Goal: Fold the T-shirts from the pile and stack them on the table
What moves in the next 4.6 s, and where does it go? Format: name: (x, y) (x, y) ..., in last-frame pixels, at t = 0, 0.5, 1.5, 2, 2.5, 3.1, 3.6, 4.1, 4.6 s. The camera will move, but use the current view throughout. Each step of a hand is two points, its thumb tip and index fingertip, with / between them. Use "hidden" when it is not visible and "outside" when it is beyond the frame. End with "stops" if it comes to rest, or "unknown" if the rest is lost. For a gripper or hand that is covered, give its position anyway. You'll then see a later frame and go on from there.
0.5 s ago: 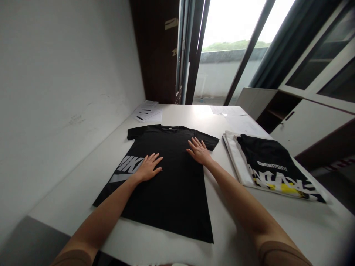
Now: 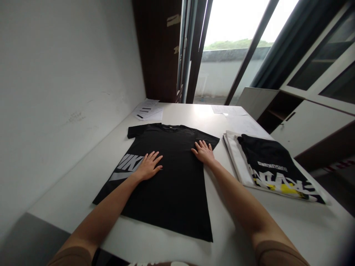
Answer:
right hand: (192, 149)/(195, 142) (181, 155)/(180, 145) (190, 149)/(189, 149) (191, 150)/(190, 151) (183, 155)/(182, 148) (177, 154)/(176, 146) (181, 155)/(181, 146) (190, 150)/(192, 142) (183, 155)/(183, 147)

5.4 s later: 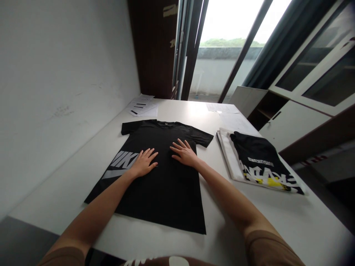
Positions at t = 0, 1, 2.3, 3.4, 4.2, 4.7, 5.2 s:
right hand: (172, 157)/(170, 148) (172, 150)/(171, 143) (184, 144)/(186, 137) (167, 150)/(167, 142) (165, 161)/(164, 151) (186, 149)/(188, 141) (177, 162)/(176, 152)

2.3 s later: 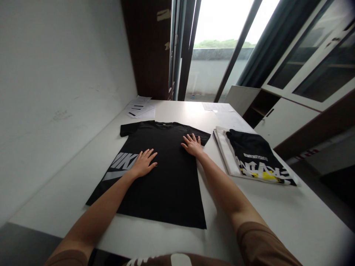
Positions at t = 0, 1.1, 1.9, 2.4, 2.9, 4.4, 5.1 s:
right hand: (182, 143)/(184, 137) (166, 150)/(165, 143) (165, 161)/(163, 151) (184, 148)/(186, 141) (176, 161)/(175, 151) (173, 171)/(170, 162) (171, 174)/(167, 164)

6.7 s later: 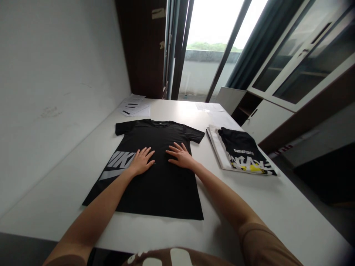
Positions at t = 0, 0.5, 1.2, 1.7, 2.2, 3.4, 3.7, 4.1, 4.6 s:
black Nike T-shirt: (155, 161) (155, 161) (155, 161) (155, 161) (156, 163) (152, 165) (149, 164) (146, 163) (145, 162)
left hand: (154, 161)/(155, 152) (154, 161)/(155, 152) (154, 160)/(155, 153) (187, 208)/(195, 196) (199, 206)/(200, 203) (186, 207)/(184, 207) (173, 201)/(170, 203) (160, 197)/(158, 199) (161, 206)/(159, 201)
right hand: (169, 161)/(166, 152) (183, 146)/(184, 138) (195, 141)/(199, 138) (196, 135)/(200, 132) (198, 133)/(198, 129) (188, 120)/(186, 116) (175, 117)/(174, 113) (159, 118)/(157, 114) (150, 121)/(148, 118)

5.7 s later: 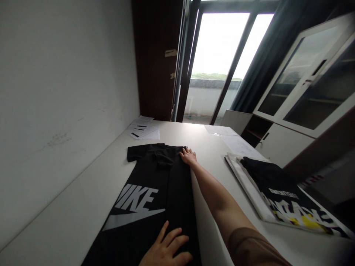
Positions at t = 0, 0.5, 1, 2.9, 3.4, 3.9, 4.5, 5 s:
black Nike T-shirt: (159, 199) (159, 199) (159, 199) (170, 208) (173, 207) stops
left hand: (185, 261)/(190, 255) (183, 259)/(189, 251) (121, 197)/(121, 192) (163, 261)/(160, 261) (171, 265)/outside (177, 265)/(183, 240) (161, 245)/(171, 251) (164, 253)/(171, 263)
right hand: (180, 153)/(183, 149) (174, 153)/(178, 149) (159, 155)/(159, 151) (180, 150)/(182, 149) (183, 154)/(184, 151) (182, 155)/(181, 151) (176, 186)/(171, 181) (171, 188)/(167, 177)

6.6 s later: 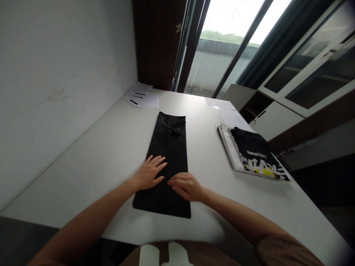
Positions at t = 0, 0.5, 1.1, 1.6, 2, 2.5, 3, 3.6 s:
left hand: (163, 177)/(168, 164) (169, 192)/(176, 172) (171, 200)/(181, 182) (169, 186)/(175, 170) (171, 193)/(177, 174) (170, 196)/(179, 178) (170, 195)/(179, 178) (166, 181)/(170, 162)
right hand: (173, 188)/(166, 185) (166, 144)/(164, 136) (173, 135)/(174, 129) (169, 129)/(170, 124) (161, 124)/(162, 120) (153, 120)/(155, 116) (154, 121)/(154, 117) (157, 136)/(152, 130)

